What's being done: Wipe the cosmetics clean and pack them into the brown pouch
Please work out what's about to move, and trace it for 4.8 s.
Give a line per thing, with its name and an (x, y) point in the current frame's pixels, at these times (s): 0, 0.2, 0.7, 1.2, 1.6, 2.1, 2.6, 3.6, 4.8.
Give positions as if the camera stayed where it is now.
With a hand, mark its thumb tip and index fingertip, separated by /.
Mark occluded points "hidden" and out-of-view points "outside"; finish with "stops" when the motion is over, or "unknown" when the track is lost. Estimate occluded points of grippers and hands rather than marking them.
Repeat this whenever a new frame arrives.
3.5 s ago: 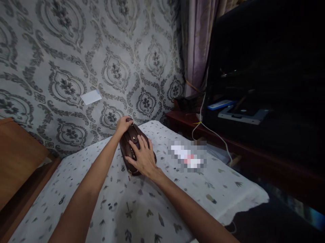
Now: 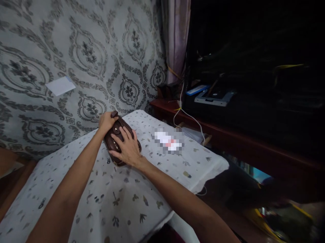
left hand: (118, 118)/(116, 119) (117, 116)/(116, 118) (118, 116)/(116, 120) (108, 120)/(107, 122) (107, 122)/(103, 125) (107, 126)/(107, 127) (109, 137)/(105, 128) (117, 119)/(119, 117) (119, 120)/(118, 122)
right hand: (110, 151)/(112, 135) (111, 151)/(112, 135) (111, 151)/(112, 135) (111, 150)/(112, 135) (111, 150)/(113, 136) (111, 150)/(113, 135) (111, 151)/(112, 135) (112, 151)/(116, 136) (112, 151)/(120, 137)

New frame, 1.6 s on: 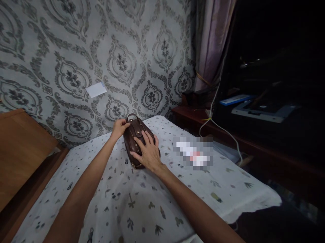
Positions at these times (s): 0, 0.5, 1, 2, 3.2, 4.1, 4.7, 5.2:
left hand: (130, 123)/(126, 126) (131, 127)/(129, 128) (131, 138)/(128, 129) (140, 122)/(141, 120) (142, 124)/(141, 125) (143, 129)/(145, 127) (127, 127)/(129, 127) (129, 129)/(131, 127)
right hand: (131, 151)/(134, 138) (131, 151)/(134, 137) (131, 152)/(134, 137) (132, 153)/(137, 138) (132, 152)/(141, 140) (133, 153)/(140, 140) (134, 152)/(135, 140) (133, 153)/(134, 141)

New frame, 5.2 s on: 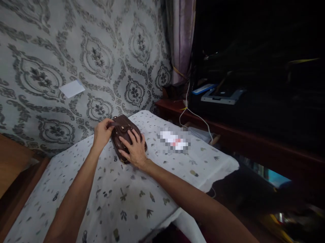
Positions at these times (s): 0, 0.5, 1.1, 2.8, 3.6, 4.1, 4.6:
left hand: (113, 126)/(115, 124) (121, 126)/(122, 122) (126, 123)/(126, 123) stops
right hand: (120, 150)/(120, 138) (120, 149)/(120, 137) (131, 143)/(132, 135) (130, 145)/(130, 136) stops

